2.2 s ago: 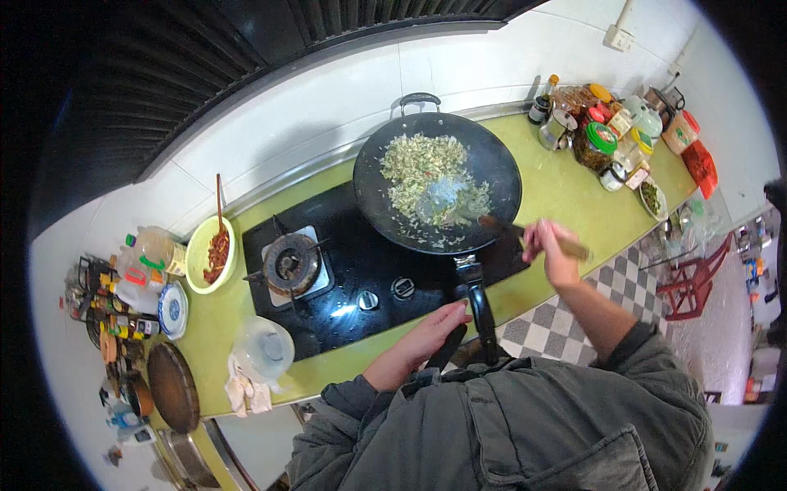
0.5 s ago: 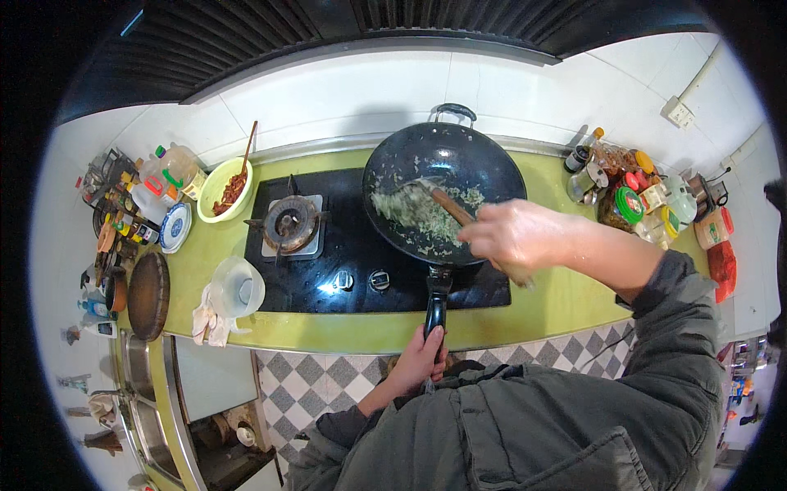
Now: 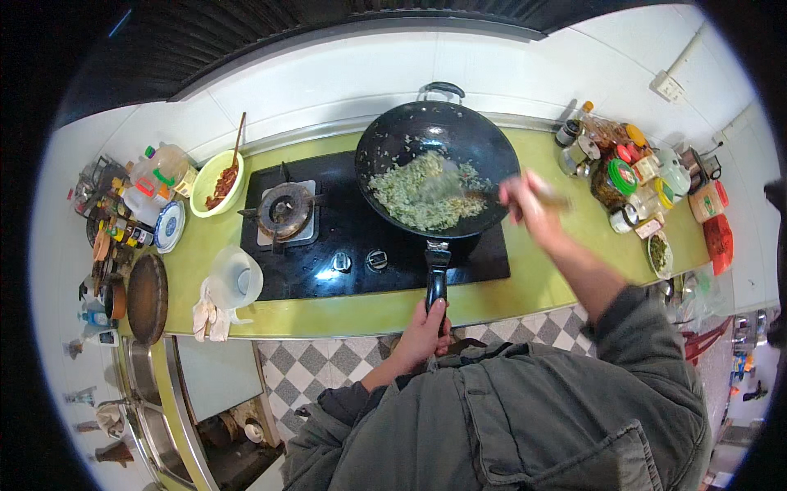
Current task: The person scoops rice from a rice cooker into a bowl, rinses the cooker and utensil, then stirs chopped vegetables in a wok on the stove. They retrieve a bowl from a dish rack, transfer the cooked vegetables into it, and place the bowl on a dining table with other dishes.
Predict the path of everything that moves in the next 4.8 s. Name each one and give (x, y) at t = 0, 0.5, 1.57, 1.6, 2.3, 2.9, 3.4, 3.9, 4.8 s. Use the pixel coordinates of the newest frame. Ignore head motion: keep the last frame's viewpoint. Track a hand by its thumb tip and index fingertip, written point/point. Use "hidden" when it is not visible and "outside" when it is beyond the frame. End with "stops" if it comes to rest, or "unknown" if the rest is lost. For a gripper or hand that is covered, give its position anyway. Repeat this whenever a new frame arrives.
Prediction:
metal spatula with wooden handle: (489, 193) (507, 162) (487, 162) (491, 156) (519, 166) (441, 124) (466, 202) (489, 131) (488, 164)
right hand: (519, 168)/(518, 185) (506, 85)/(518, 115) (527, 139)/(521, 160) (526, 134)/(520, 156) (520, 117)/(530, 144) (483, 138)/(474, 137) (515, 249)/(509, 239) (520, 116)/(516, 115) (517, 183)/(516, 182)

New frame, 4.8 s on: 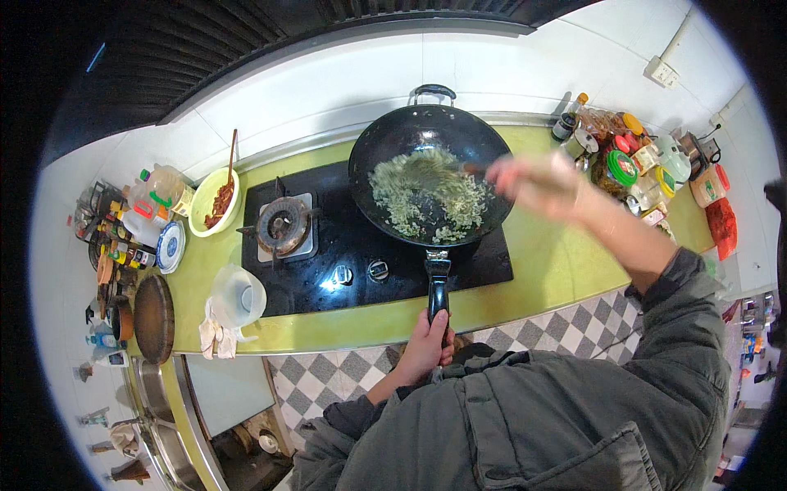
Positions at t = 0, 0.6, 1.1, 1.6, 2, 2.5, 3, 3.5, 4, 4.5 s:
metal spatula with wooden handle: (482, 171) (494, 108) (505, 224) (457, 218) (501, 204) (505, 126) (499, 153) (481, 171) (521, 120) (456, 105)
right hand: (512, 188)/(512, 187) (515, 89)/(506, 90) (550, 291)/(546, 275) (495, 269)/(490, 260) (521, 251)/(519, 239) (479, 80)/(498, 101) (487, 72)/(502, 103) (503, 99)/(500, 128) (531, 88)/(530, 101) (482, 98)/(476, 104)

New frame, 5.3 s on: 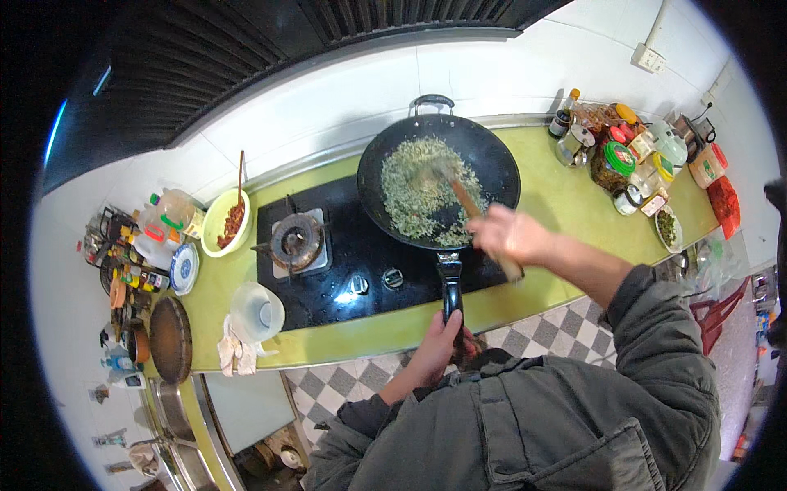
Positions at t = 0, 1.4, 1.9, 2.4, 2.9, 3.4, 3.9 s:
metal spatula with wooden handle: (467, 206) (516, 212) (520, 228) (535, 226) hidden hidden hidden
left hand: (455, 313)/(457, 317) (528, 214)/(546, 199) (510, 208)/(521, 186) (587, 298)/(590, 302) (650, 393)/(636, 385) (659, 474)/(661, 458) outside
right hand: (499, 257)/(492, 250) (566, 265)/(556, 236) (549, 276)/(542, 245) (546, 260)/(553, 221) (577, 458)/(574, 456) outside outside

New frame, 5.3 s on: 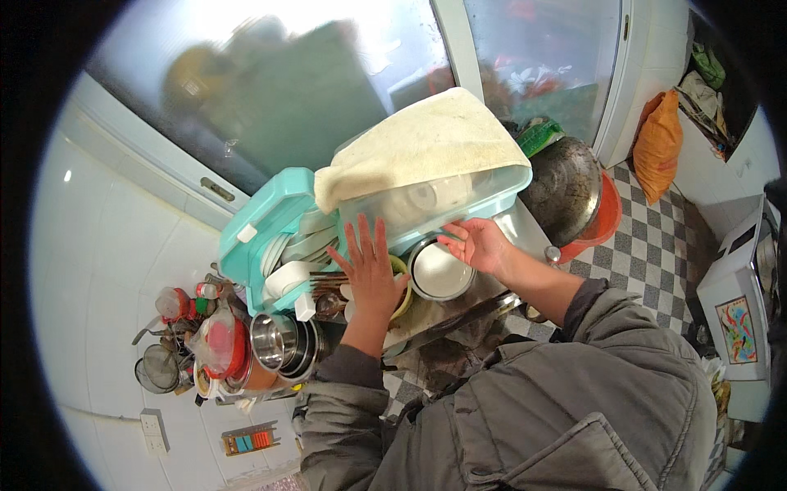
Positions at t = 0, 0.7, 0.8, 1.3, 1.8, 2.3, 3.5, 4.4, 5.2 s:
clear dish box lid with cream towel: (424, 166) (414, 118) (413, 113) (405, 113) (406, 115) (408, 122) (418, 120) (410, 126) (413, 152)
white bowl with dark rim: hidden (403, 195) (403, 195) (392, 203) (384, 196) (474, 176) (406, 248) (525, 198) (529, 207)
left hand: (410, 278)/(378, 220) (371, 177)/(371, 109) (367, 169)/(369, 103) (364, 164)/(368, 102) (364, 167)/(367, 105) (373, 172)/(372, 109) (376, 176)/(366, 108) (381, 177)/(370, 111) (402, 199)/(388, 138)
right hand: (461, 221)/(450, 222) (472, 177)/(460, 176) (472, 173)/(461, 173) (393, 223)/(400, 200) (390, 201)/(395, 173) (473, 120)/(461, 136) (404, 208)/(402, 208) (493, 191)/(495, 186) (487, 193)/(492, 188)

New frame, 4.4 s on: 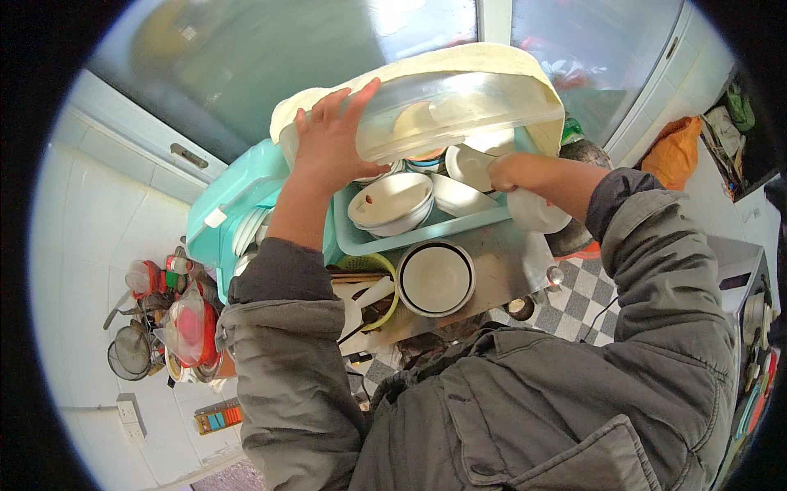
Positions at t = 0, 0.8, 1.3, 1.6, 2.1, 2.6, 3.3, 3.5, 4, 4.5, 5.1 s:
clear dish box lid with cream towel: (424, 108) (422, 138) (424, 160) (424, 160) (424, 160) (424, 160) (424, 160) (424, 160) (427, 157) (432, 151) (434, 141)
white bowl with dark rim: (537, 209) (549, 235) (464, 280) (394, 330) (361, 365) (361, 360) (361, 365) (374, 361) (364, 374) (366, 384) (367, 384)
white bowl with red flowers: (435, 279) (435, 279) (435, 279) (435, 279) (445, 269) (432, 279) (405, 340) (412, 343) (393, 359) (394, 366) (394, 366)
left hand: (380, 168)/(378, 85) (401, 196)/(396, 123) (440, 266)/(406, 224) (386, 337)/(406, 325) (337, 372)/(354, 356) (327, 364)/(352, 345) (329, 367)/(347, 350) (357, 367)/(359, 349) (365, 387)/(358, 364) (372, 403)/(364, 383) (371, 404)/(363, 383)
right hand: (502, 191)/(504, 185) (502, 203)/(507, 197) (487, 248)/(479, 240) (419, 331)/(409, 312) (453, 309)/(456, 298) (452, 289)/(448, 285) (436, 363)/(433, 362) (432, 373)/(431, 372) (497, 224)/(492, 215) (501, 181)/(498, 176) (499, 154)/(503, 155)

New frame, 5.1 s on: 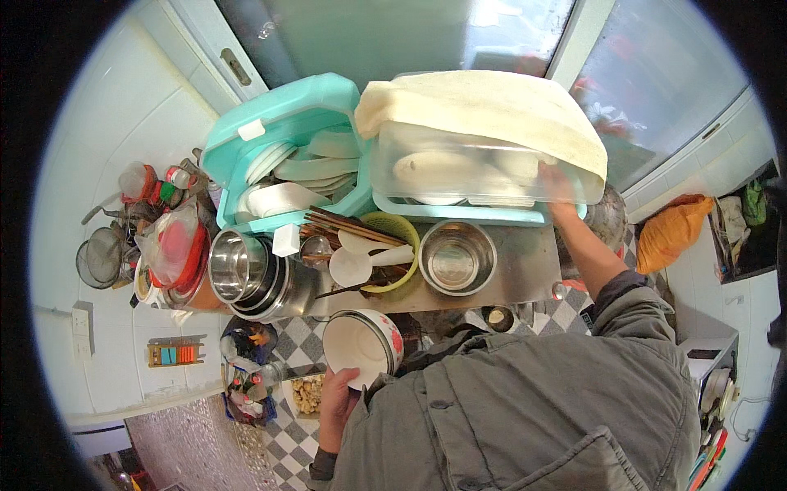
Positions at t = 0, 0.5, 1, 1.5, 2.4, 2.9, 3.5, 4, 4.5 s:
clear dish box lid with cream towel: (483, 135) (487, 114) (484, 111) (444, 157) (444, 157) (444, 157) hidden hidden hidden
white bowl with dark rim: (355, 350) (354, 346) (348, 358) (329, 379) (362, 473) (387, 490) outside outside outside
white bowl with red flowers: (387, 338) (386, 336) (374, 341) (350, 362) (367, 455) (379, 476) outside outside outside
white bowl with red pattern: hidden (533, 175) (526, 192) (461, 304) (439, 267) (442, 245) (350, 447) outside outside
white plastic rice paddle: (362, 264) (362, 264) (362, 264) (362, 264) (372, 246) (362, 229) (294, 458) outside outside
left hand: (355, 372)/(349, 349) (354, 369)/(346, 347) (350, 380)/(340, 357) (330, 404)/(318, 381) (380, 484)/(372, 472) outside outside outside outside
right hand: (540, 166)/(541, 169) (555, 130)/(551, 144) (537, 151)/(524, 154) (431, 255)/(426, 263) (406, 250)/(413, 249) (379, 225)/(377, 216) (303, 455)/(317, 455) outside outside

